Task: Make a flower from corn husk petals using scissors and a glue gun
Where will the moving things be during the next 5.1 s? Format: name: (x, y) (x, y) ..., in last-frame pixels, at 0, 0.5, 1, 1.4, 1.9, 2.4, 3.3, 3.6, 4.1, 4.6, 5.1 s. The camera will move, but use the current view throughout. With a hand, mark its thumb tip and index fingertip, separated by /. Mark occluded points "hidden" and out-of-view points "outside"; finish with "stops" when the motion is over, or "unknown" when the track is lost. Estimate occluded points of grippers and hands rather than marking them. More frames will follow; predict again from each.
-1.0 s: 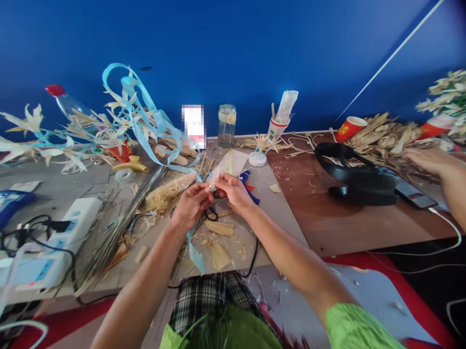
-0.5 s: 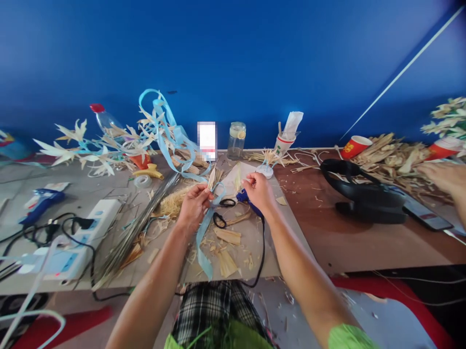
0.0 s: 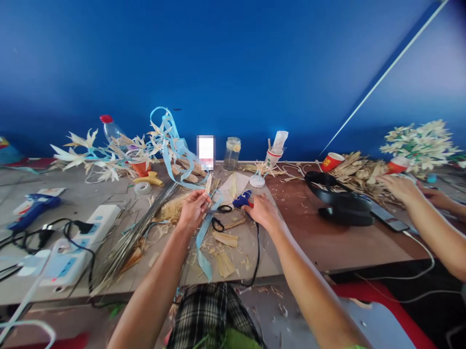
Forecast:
right hand: (244, 206)/(252, 201) (245, 205)/(248, 202) (232, 207)/(231, 201) (234, 207)/(231, 206) (232, 209)/(230, 210) stops

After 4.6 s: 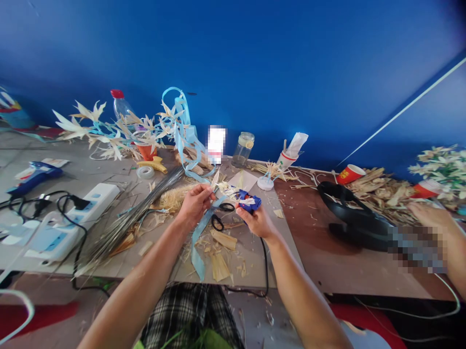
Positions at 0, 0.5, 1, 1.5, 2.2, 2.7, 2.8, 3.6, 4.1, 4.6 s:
blue hot glue gun: (248, 202) (244, 203) (242, 204) (245, 203) (245, 203) (253, 199) (257, 193) (257, 198) stops
corn husk flower bud on a thin stem: (215, 181) (215, 181) (215, 181) (215, 182) (215, 181) (214, 181) (215, 181) (223, 186) (229, 191) (228, 192)
left hand: (215, 188)/(211, 192) (212, 187)/(210, 192) (212, 189)/(211, 190) (213, 190)/(212, 192) (213, 191)/(212, 191) (213, 190)/(211, 191) (212, 190)/(211, 191) (219, 193)/(218, 195) (225, 198)/(224, 200) (227, 198)/(227, 202)
right hand: (238, 208)/(236, 209) (236, 211)/(235, 211) (235, 212)/(234, 212) (236, 210)/(235, 211) (236, 211)/(235, 211) (242, 205)/(240, 202) (247, 198)/(247, 196) (252, 194)/(251, 187) (232, 198)/(229, 199) (231, 194)/(232, 200)

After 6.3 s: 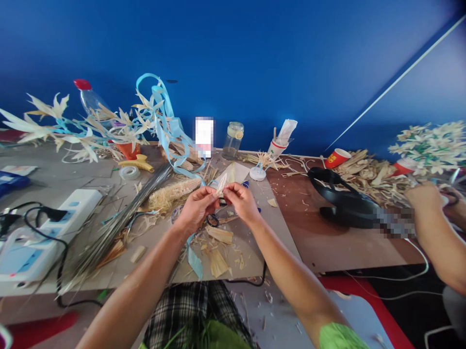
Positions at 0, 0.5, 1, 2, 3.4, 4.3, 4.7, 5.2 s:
corn husk flower bud on a thin stem: (221, 187) (223, 186) (221, 186) (226, 196) (215, 185) (226, 188) stops
left hand: (219, 193)/(216, 198) (220, 199)/(223, 199) (221, 193)/(218, 197) (225, 201)/(222, 205) (213, 192)/(212, 191) (224, 199)/(220, 200) stops

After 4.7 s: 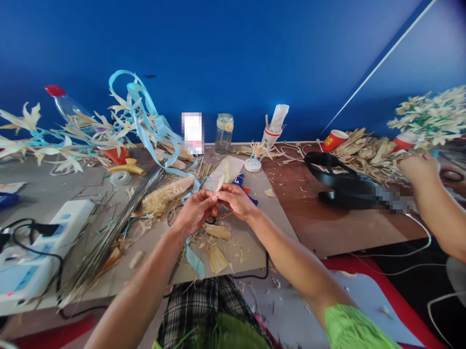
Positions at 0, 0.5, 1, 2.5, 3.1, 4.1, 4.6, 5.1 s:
corn husk flower bud on a thin stem: (218, 185) (216, 185) (198, 171) (191, 172) (189, 172) (197, 173) (197, 176) (202, 174)
pale yellow corn husk strip: (226, 171) (226, 171) (226, 171) (209, 179) (239, 163) stops
tan ribbed corn husk piece: (224, 215) (224, 215) (224, 215) (224, 215) (224, 215) (202, 181) (200, 184) (205, 183)
left hand: (220, 198)/(215, 200) (217, 197)/(215, 198) (200, 186)/(198, 189) (195, 184)/(193, 189) (191, 181)/(192, 184) (203, 187)/(201, 187) (205, 187)/(203, 189) (210, 190)/(209, 188)
right hand: (217, 195)/(218, 197) (215, 193)/(217, 198) (240, 167)/(237, 172) (209, 180)/(208, 181) (215, 188)/(212, 189) (205, 188)/(207, 190) (209, 185)/(211, 189) (208, 189)/(212, 190)

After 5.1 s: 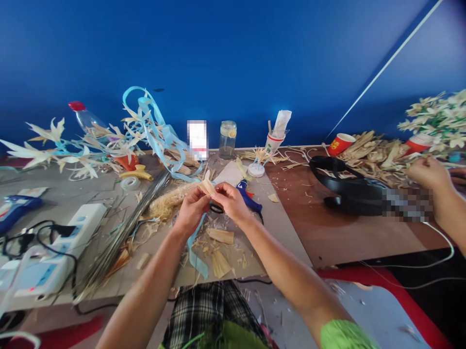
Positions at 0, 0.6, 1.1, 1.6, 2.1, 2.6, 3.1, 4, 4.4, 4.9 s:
corn husk flower bud on a thin stem: (206, 179) (187, 177) (200, 178) (200, 178) (200, 179) (200, 179) (194, 179) (204, 182) stops
tan ribbed corn husk piece: (209, 188) (196, 188) (208, 185) (210, 183) (211, 185) (211, 188) (212, 196) (212, 202) (216, 201) (220, 197)
left hand: (213, 195)/(212, 193) (199, 190)/(194, 193) (212, 193)/(207, 193) (214, 198)/(208, 195) (210, 192)/(203, 198) (206, 192)/(202, 195) (204, 193)/(200, 193) (214, 199)/(211, 198) (216, 200)/(212, 198) (209, 193)/(213, 194)
right hand: (212, 194)/(215, 194) (226, 186)/(226, 179) (212, 195)/(218, 193) (211, 193)/(220, 193) (210, 196)/(220, 194) (215, 193)/(218, 192) (221, 197)/(220, 196) (210, 197)/(213, 193) (218, 195)/(217, 195) (219, 189)/(220, 191)

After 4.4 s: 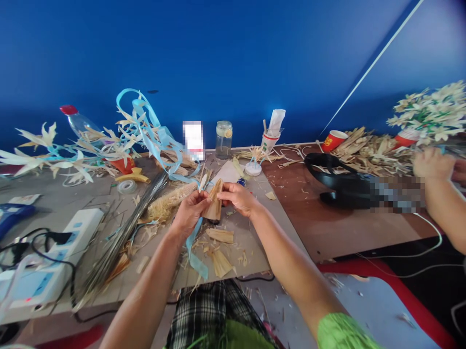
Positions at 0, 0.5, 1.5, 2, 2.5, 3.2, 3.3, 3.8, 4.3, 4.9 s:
corn husk flower bud on a thin stem: (203, 182) (203, 182) (199, 182) (195, 177) (195, 181) (204, 184) (206, 185) (212, 188) (214, 192) (203, 184)
tan ribbed corn husk piece: (214, 202) (218, 198) (220, 196) (220, 195) (221, 196) (221, 192) (221, 192) (222, 189) (222, 189) (218, 190)
left hand: (214, 200)/(210, 199) (207, 193)/(212, 194) (199, 191)/(207, 188) (194, 189)/(197, 190) (198, 191)/(198, 195) (207, 196)/(208, 195) (208, 197)/(208, 196) (212, 199)/(213, 196) (214, 200)/(214, 199) (207, 194)/(205, 196)
right hand: (216, 195)/(215, 195) (217, 189)/(218, 191) (220, 187)/(221, 187) (220, 186)/(221, 187) (220, 186)/(221, 187) (221, 183)/(223, 186) (222, 182)/(224, 186) (224, 179)/(227, 185) (223, 180)/(226, 185) (221, 180)/(223, 186)

